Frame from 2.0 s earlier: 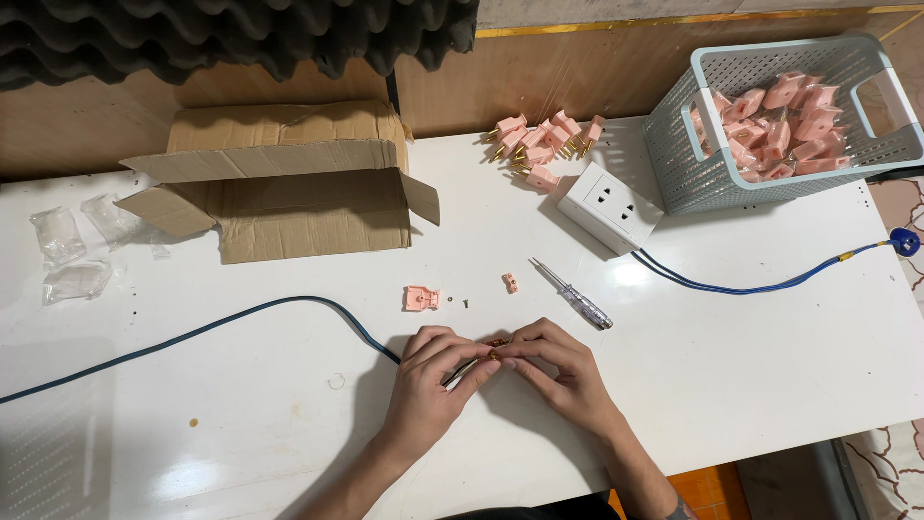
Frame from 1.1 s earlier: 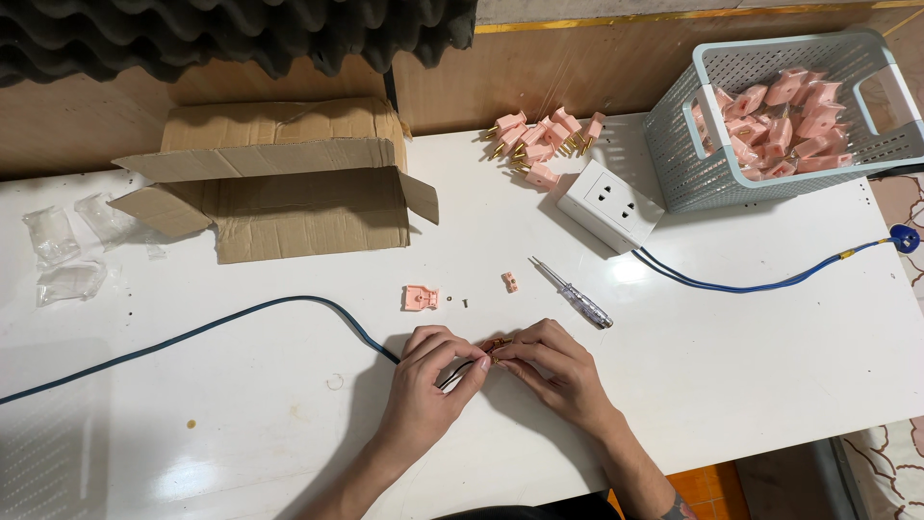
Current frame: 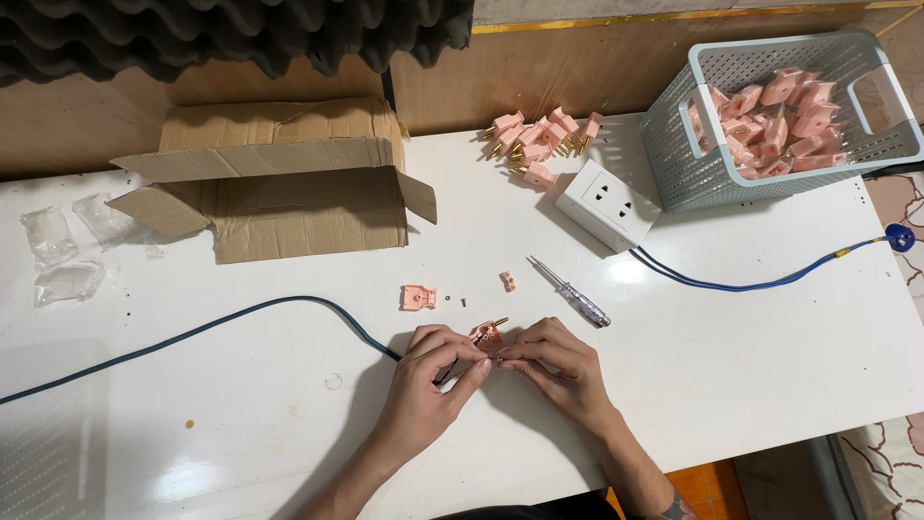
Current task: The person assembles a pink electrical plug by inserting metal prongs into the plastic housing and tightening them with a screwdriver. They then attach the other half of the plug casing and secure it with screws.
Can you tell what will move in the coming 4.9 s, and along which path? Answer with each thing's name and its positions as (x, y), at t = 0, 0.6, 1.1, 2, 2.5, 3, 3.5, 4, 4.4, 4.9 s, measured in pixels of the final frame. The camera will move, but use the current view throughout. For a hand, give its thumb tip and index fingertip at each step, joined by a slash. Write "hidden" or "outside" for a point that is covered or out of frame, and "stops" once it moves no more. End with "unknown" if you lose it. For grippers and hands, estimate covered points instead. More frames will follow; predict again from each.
clear-handled screwdriver: (570, 293) (570, 293) (570, 293) (527, 389) (528, 391) (523, 386) stops
brass prong: (497, 360) (498, 361) (502, 355) (472, 324) stops
dark blue cable: (231, 316) (230, 316) (229, 316) (208, 324) stops
left hand: (485, 363)/(486, 365) (487, 368)/(497, 355) (484, 360)/(492, 357) (461, 340)/(466, 331) (459, 343)/(461, 332) (455, 345)/(456, 333) (453, 345)/(453, 336) stops
right hand: (506, 364)/(502, 355) (506, 365)/(500, 356) (500, 365)/(496, 337) (530, 398)/(536, 385) (524, 393)/(533, 382) (526, 388)/(529, 379) (516, 391)/(526, 372) (519, 386)/(522, 374) (512, 393)/(525, 381) (510, 396)/(531, 381)

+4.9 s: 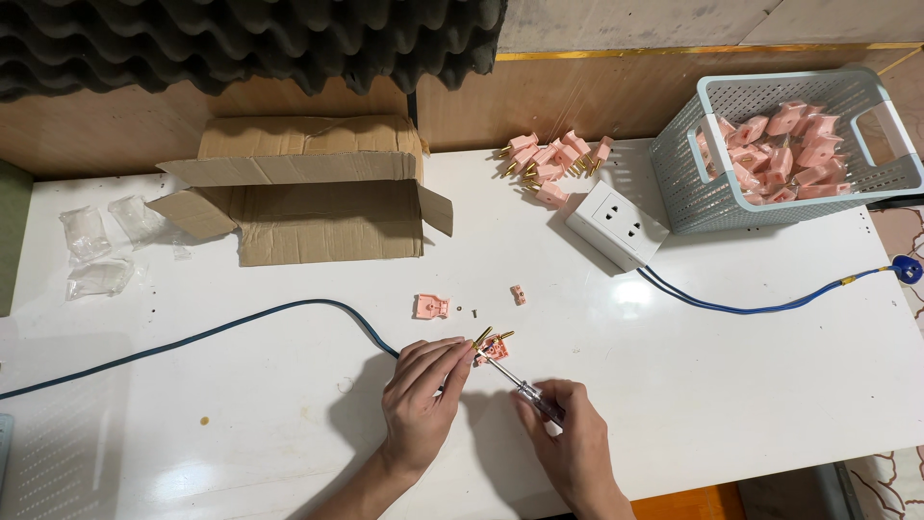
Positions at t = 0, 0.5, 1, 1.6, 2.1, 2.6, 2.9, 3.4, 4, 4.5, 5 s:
clear-handled screwdriver: (528, 393) (530, 395) (569, 383) (559, 317) stops
brass prong: (482, 337) (482, 338) (484, 337) (501, 350) (505, 349) (514, 349) (511, 347) hidden hidden hidden hidden
dark blue cable: (231, 324) (231, 324) (229, 326) (240, 330) (253, 326) (274, 320) (277, 318) stops
left hand: (467, 356)/(469, 349) (468, 358)/(471, 350) (465, 353)/(467, 343) (489, 363)/(492, 353) (507, 376)/(496, 333) (494, 356)/(499, 340) (495, 356)/(499, 342) (485, 347)/(506, 343) (484, 348)/(508, 348) (482, 348)/(510, 348) (499, 352)/(504, 331)
right hand: (518, 408)/(539, 393) (527, 403)/(532, 393) (562, 389)/(562, 385) (513, 366)/(505, 341) (523, 348)/(506, 343) (529, 347)/(511, 343) (534, 346)/(518, 342) (534, 347)/(518, 342) (537, 348)/(520, 341) (535, 346)/(519, 328) (522, 352)/(513, 332)

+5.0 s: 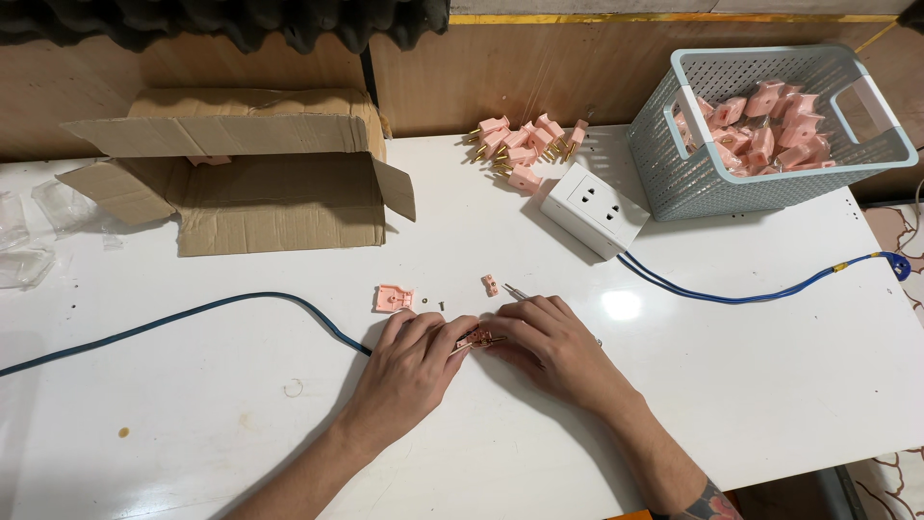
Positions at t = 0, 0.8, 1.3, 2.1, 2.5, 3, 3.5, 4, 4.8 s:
clear-handled screwdriver: (521, 296) (521, 296) (521, 296) (521, 296) (521, 296) (521, 296) (521, 296) (521, 296) (559, 275)
small pink clamp piece: (489, 285) (489, 285) (494, 282) (474, 330) (478, 331) (479, 334) hidden hidden hidden
left hand: (467, 346)/(471, 320) (465, 351)/(469, 317) (464, 351)/(463, 311) (468, 349)/(465, 305) (460, 343)/(468, 312) (452, 337)/(469, 326) (433, 353)/(481, 333) (428, 342)/(481, 339) (437, 337)/(485, 338)
right hand: (493, 345)/(481, 322) (495, 348)/(484, 309) (497, 292)/(486, 279) (481, 339)/(465, 319) (485, 340)/(475, 325) (488, 344)/(479, 327) (484, 342)/(482, 333) (507, 337)/(500, 292) (595, 273)/(588, 264)

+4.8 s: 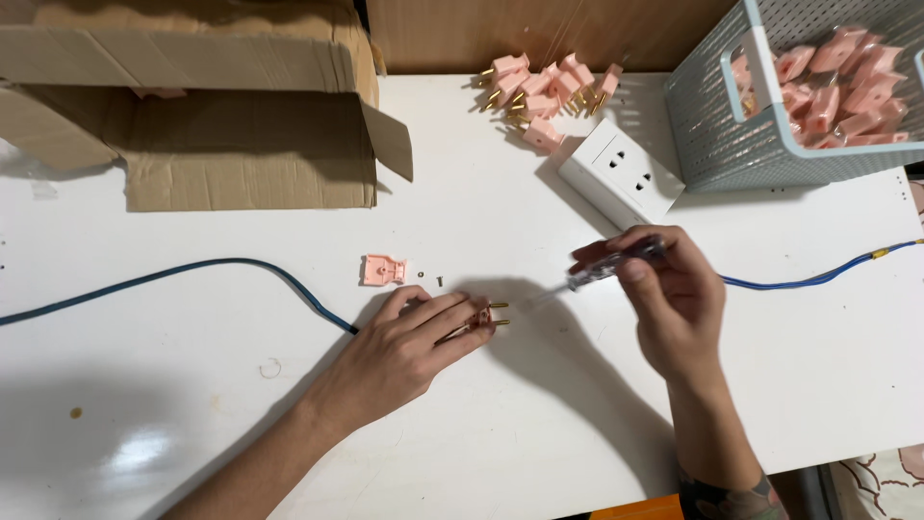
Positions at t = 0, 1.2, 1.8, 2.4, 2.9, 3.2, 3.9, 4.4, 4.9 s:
clear-handled screwdriver: (595, 272) (519, 314) (495, 322) (511, 317) (499, 323) (508, 321) (502, 324) (568, 223) (544, 231)
dark blue cable: (166, 272) (161, 274) (149, 279) (148, 279) (141, 280) (138, 281) (127, 286) (111, 299) (81, 313)
left hand: (435, 321)/(490, 325) (454, 338)/(475, 338) (458, 344)/(473, 344) (455, 343)/(471, 343) (456, 344)/(477, 341) (454, 344)/(477, 342) (438, 333)/(491, 331) (471, 358)/(481, 312) (454, 372)/(439, 298)
right hand: (630, 263)/(619, 249) (519, 329)/(517, 303) (506, 338)/(487, 307) (514, 321)/(533, 303) (525, 338)/(507, 320) (518, 326)/(519, 293) (500, 340)/(516, 321) (592, 242)/(621, 243) (543, 263)/(538, 236)

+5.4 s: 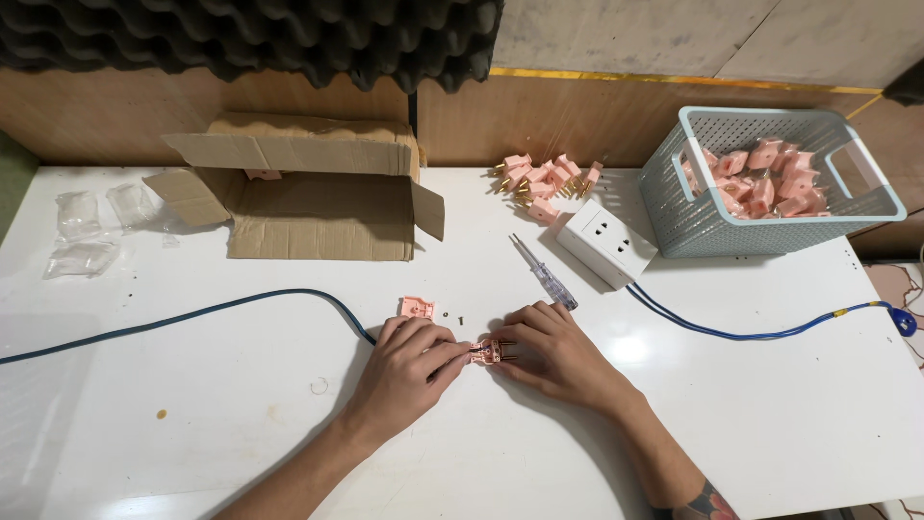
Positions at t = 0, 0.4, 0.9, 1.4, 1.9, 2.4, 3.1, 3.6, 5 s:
pink plug cover: (416, 308) (416, 308) (415, 307) (522, 292) (486, 332) (475, 350) stops
dark blue cable: (221, 303) (235, 297) (217, 302) (233, 298) (243, 289) (242, 293) stops
right hand: (497, 366)/(491, 340) (497, 368)/(487, 343) (414, 319)/(421, 282) (518, 303)/(517, 296) (504, 352)/(487, 341) (489, 365)/(468, 340) (490, 371)/(476, 340) (482, 370)/(473, 342) (451, 313)/(451, 313)

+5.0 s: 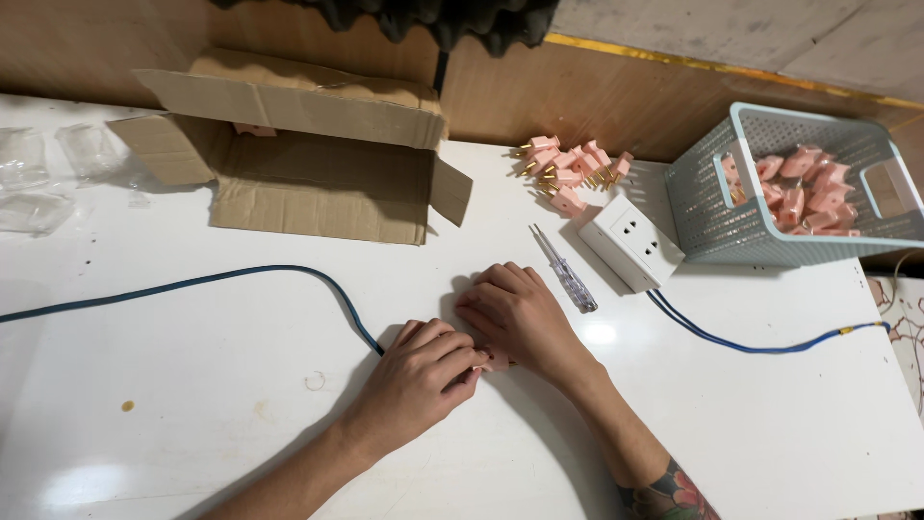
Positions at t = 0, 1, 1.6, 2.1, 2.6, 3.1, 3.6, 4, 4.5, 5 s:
pink plug body: (492, 360) (479, 354) (494, 353) (497, 355) (493, 344) (490, 354) (496, 355) (496, 360) (444, 297) (459, 311)
pink plug cover: (492, 360) (479, 354) (494, 353) (497, 355) (493, 342) (491, 351) (496, 355) (496, 360) (444, 297) (459, 311)
small screw: (475, 315) (475, 315) (475, 315) (476, 315) (501, 324) (501, 324) (501, 324) (501, 324) (499, 326) (489, 336)
dark blue cable: (224, 274) (225, 272) (230, 270) (235, 271) (228, 269) (220, 268) (218, 266) (222, 264) (218, 245) (225, 247)
left hand: (472, 362)/(480, 363) (473, 366)/(479, 342) (468, 362)/(495, 349) (484, 360)/(497, 355) (480, 360)/(491, 347) (473, 361)/(478, 343) (477, 358)/(482, 350) (467, 371)/(489, 353) (440, 314)/(440, 293) (454, 327)/(451, 309)
right hand: (465, 307)/(465, 307) (499, 356)/(487, 347) (507, 313)/(492, 296) (482, 310)/(479, 306) (514, 370)/(509, 316) (503, 369)/(500, 353) (513, 357)/(507, 345) (506, 369)/(503, 357) (505, 328)/(496, 317) (492, 340)/(498, 331)

